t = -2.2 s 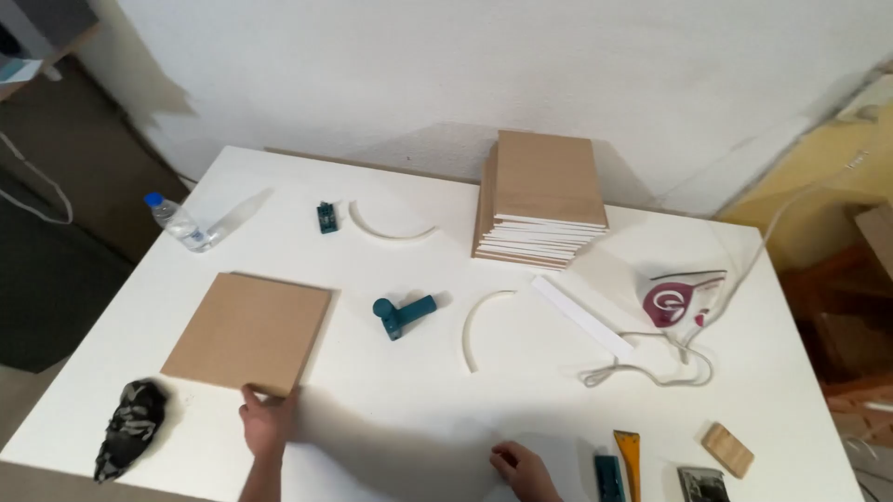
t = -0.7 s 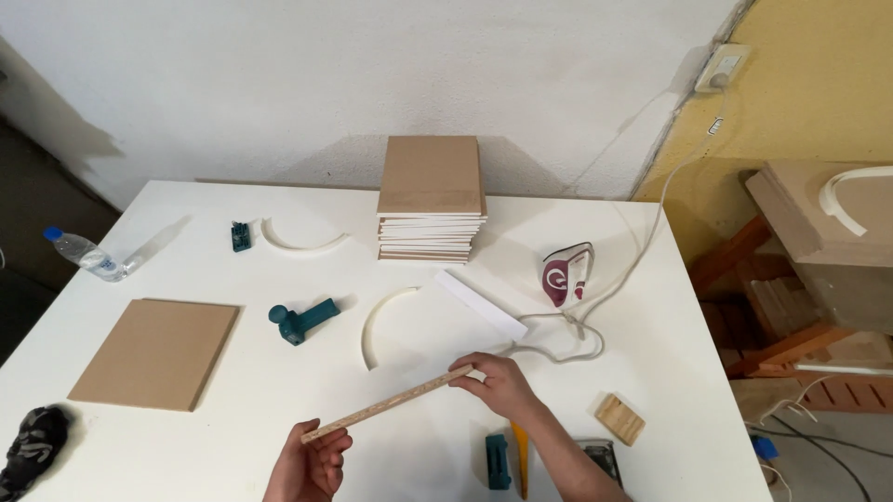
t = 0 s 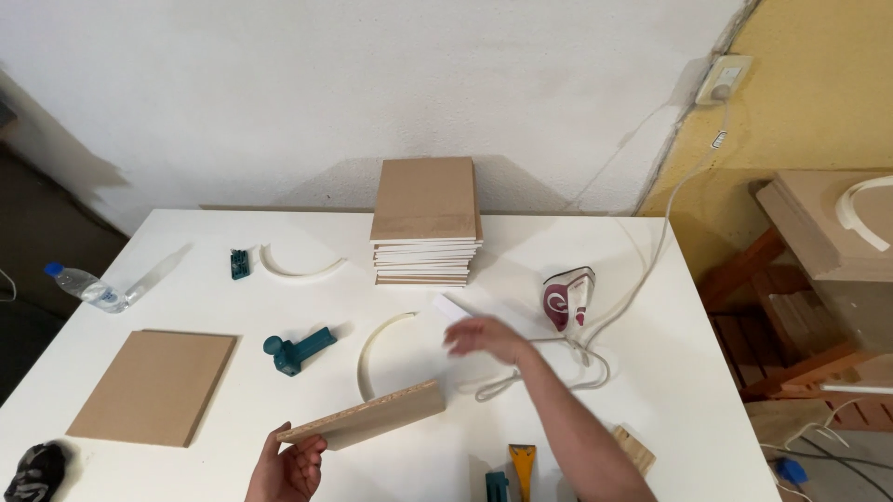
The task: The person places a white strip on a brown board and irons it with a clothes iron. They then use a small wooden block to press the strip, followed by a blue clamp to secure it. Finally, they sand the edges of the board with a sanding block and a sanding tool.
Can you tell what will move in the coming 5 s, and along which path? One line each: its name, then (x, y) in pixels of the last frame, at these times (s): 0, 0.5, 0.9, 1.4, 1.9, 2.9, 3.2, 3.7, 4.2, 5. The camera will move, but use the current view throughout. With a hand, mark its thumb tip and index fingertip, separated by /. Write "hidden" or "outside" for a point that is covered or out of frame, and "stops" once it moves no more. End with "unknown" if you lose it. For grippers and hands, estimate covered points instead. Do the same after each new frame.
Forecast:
white edge banding strip: (366, 347) (366, 347) (366, 347) (366, 347) (366, 347) (361, 341) (339, 328) (372, 375) (374, 391) (362, 392)
left hand: (291, 421)/(319, 437) (286, 421)/(319, 438) (286, 412)/(315, 430) (286, 405)/(314, 428) (290, 410)/(282, 440) (345, 375)/(345, 378) (331, 372)/(331, 375) (300, 420)/(311, 401) (291, 432)/(299, 430) (282, 433)/(300, 417)
right hand: (454, 346)/(446, 336) (478, 247)/(479, 252) (499, 275)/(496, 287) (366, 488)/(394, 498) (426, 371)/(422, 369) (429, 381)/(427, 375) (432, 382)/(429, 378) (434, 378)/(434, 373) (438, 372)/(433, 370) (428, 366)/(434, 364)

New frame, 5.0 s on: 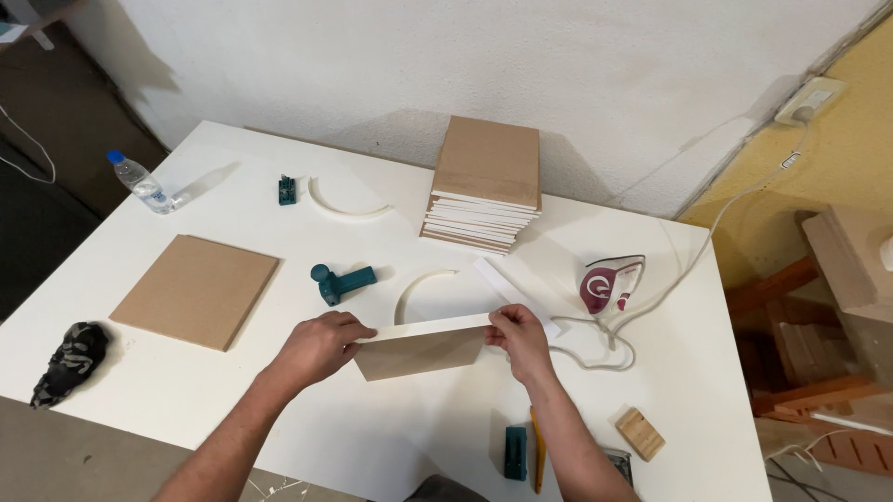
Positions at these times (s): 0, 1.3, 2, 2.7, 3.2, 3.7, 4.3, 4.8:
brown board: (421, 351) (417, 349) (436, 345) (436, 345) (436, 350) (437, 353) (429, 354) (391, 357)
white edge banding strip: (423, 328) (418, 326) (417, 325) (415, 323) (412, 327) (408, 325) (356, 325) (338, 329)
folded white paper: (511, 293) (511, 293) (508, 292) (532, 287) (506, 330) (502, 332) (489, 331) (441, 330)
left hand: (353, 348)/(370, 337) (351, 338)/(357, 331) (416, 346)/(420, 327) (417, 345)/(420, 325) (418, 346)/(421, 327) (419, 351)/(425, 326) (411, 355)/(417, 328) (356, 359)/(343, 303)
right hand: (492, 315)/(496, 315) (488, 323)/(487, 323) (544, 304)/(533, 314) (580, 286)/(585, 294) (586, 333)/(594, 338) (581, 320)/(587, 328) (467, 333)/(462, 330) (408, 337)/(406, 336)

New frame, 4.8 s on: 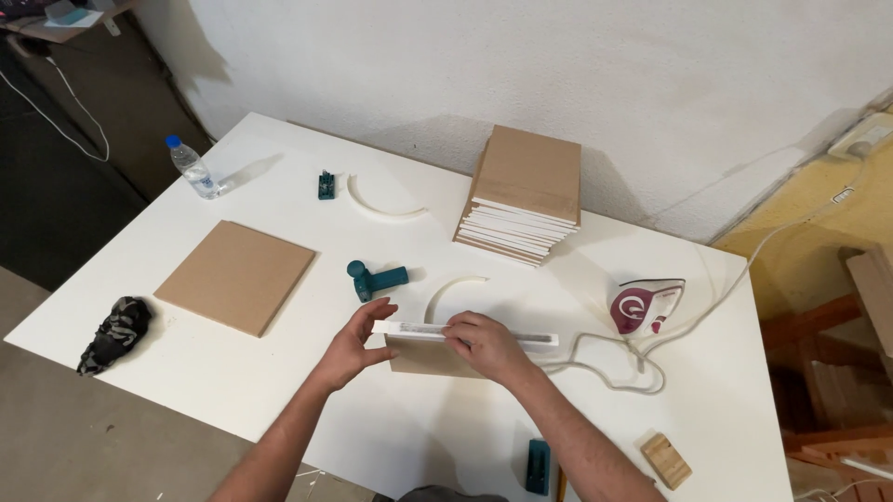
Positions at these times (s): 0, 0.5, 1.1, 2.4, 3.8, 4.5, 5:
brown board: (430, 358) (428, 358) (446, 356) (455, 358) (437, 360) (416, 364) (406, 366)
folded white paper: (472, 336) (456, 333) (446, 331) (453, 335) (439, 339) (394, 336) (382, 335)
purple and white clothes iron: (645, 305) (645, 305) (645, 305) (637, 292) (522, 338) (449, 339) (419, 337)
left hand: (397, 357)/(387, 301) (417, 345)/(411, 323) (414, 342)/(408, 323) (406, 347)/(400, 328) (415, 350)/(409, 332) (416, 351)/(412, 333) (414, 343)/(411, 332)
right hand: (448, 340)/(446, 339) (433, 339)/(429, 335) (491, 340)/(483, 330) (638, 298)/(648, 299) (503, 327)/(532, 323) (424, 328)/(456, 321) (391, 323)/(426, 315)

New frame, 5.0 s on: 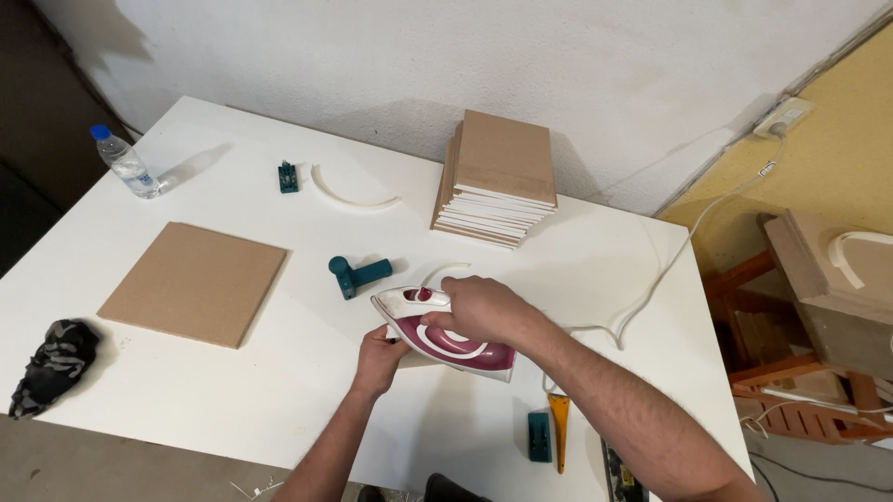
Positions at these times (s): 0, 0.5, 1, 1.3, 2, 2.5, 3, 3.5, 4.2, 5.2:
brown board: (419, 360) (412, 364) (433, 356) (447, 347) (459, 348) (454, 348) (440, 354) (423, 359) (414, 364) (462, 344)
folded white paper: (392, 332) (529, 318) (404, 326) (433, 323) (454, 324) (443, 325) (412, 329) (392, 331) hidden (460, 321)
purple and white clothes iron: (446, 330) (428, 334) (488, 322) (550, 316) (623, 313) (586, 313) (507, 322) (450, 326) (435, 330) (628, 307)
right hand: (424, 319)/(451, 307) (401, 323)/(429, 305) (457, 312)/(479, 292) (512, 307)/(533, 294) (566, 303)/(585, 295) (536, 306)/(555, 292) (469, 314)/(493, 298) (424, 318)/(449, 297) (403, 325)/(431, 303) (578, 300)/(598, 292)

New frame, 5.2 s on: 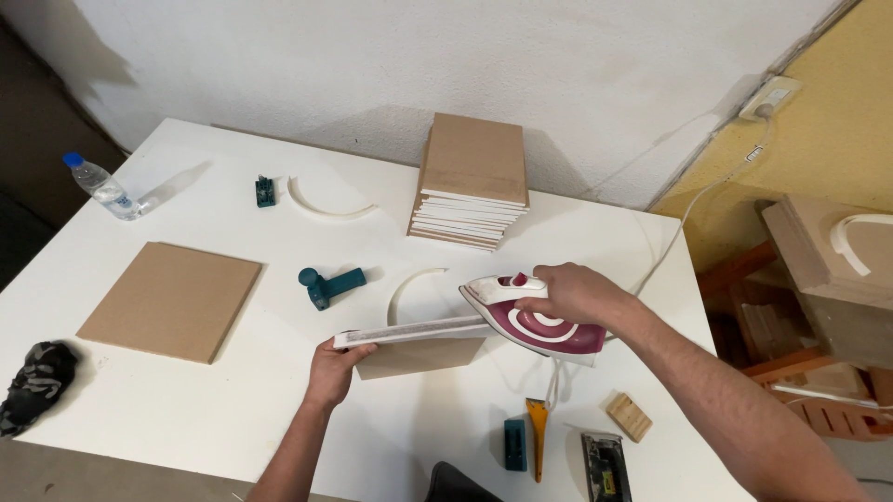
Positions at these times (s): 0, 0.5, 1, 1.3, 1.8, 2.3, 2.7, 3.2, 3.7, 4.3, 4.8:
brown board: (419, 356) (412, 358) (385, 365) (378, 370) (364, 374) (365, 374) (400, 361) (417, 357) (420, 353) stops
folded white paper: (416, 332) (401, 335) (361, 341) (351, 341) (494, 324) (500, 326) (381, 338) (409, 334) stops
purple and white clothes iron: (536, 318) (497, 321) (413, 333) (384, 337) (351, 339) (361, 340) (450, 324) (525, 318) (596, 247) (574, 262) (569, 259)
right hand: (516, 309)/(543, 298) (474, 313)/(501, 299) (390, 327)/(421, 309) (360, 331)/(392, 310) (327, 330)/(360, 308) (336, 331)/(367, 308) (429, 316)/(458, 297) (507, 310)/(530, 299) (599, 259)/(616, 262) (565, 274)/(572, 280) (508, 338)/(508, 329)

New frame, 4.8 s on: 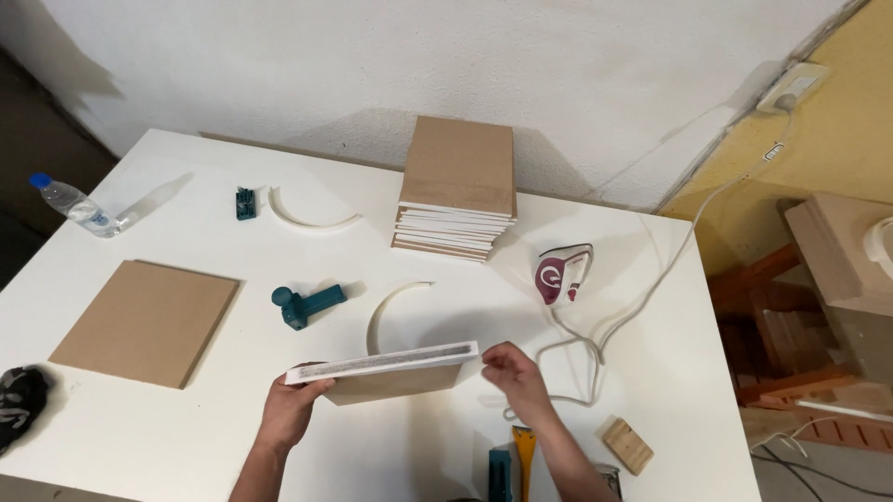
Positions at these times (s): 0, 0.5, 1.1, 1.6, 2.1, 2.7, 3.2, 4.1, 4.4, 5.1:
brown board: (391, 382) (390, 386) (389, 385) (393, 386) (396, 384) (368, 391) (378, 389) (397, 385) (394, 387) (367, 398)
white edge banding strip: hidden hidden (383, 361) (384, 365) (384, 362) (352, 374) (330, 375) (388, 366) (385, 369) (329, 381)
folded white paper: (384, 363) (392, 360) (494, 303) stops
small wooden block: (627, 445) (627, 445) (627, 445) (622, 400) (481, 345) (393, 361) (316, 378) (515, 356) (475, 354) (346, 377)
left hand: (333, 381)/(330, 368) (336, 385)/(330, 354) (316, 365)/(335, 365) (349, 384)/(338, 377) (354, 387)/(341, 379) (358, 389)/(346, 383) (365, 387)/(360, 371) (354, 387)/(342, 380) (352, 390)/(342, 384) (359, 396)/(351, 388)
right hand: (486, 371)/(485, 361) (483, 357)/(490, 359) (567, 384)/(567, 386) (611, 423)/(626, 391) (475, 379)/(464, 331) (381, 393)/(381, 354) (291, 413)/(298, 360) (516, 381)/(506, 339) (472, 388)/(463, 340) (332, 407)/(332, 360)

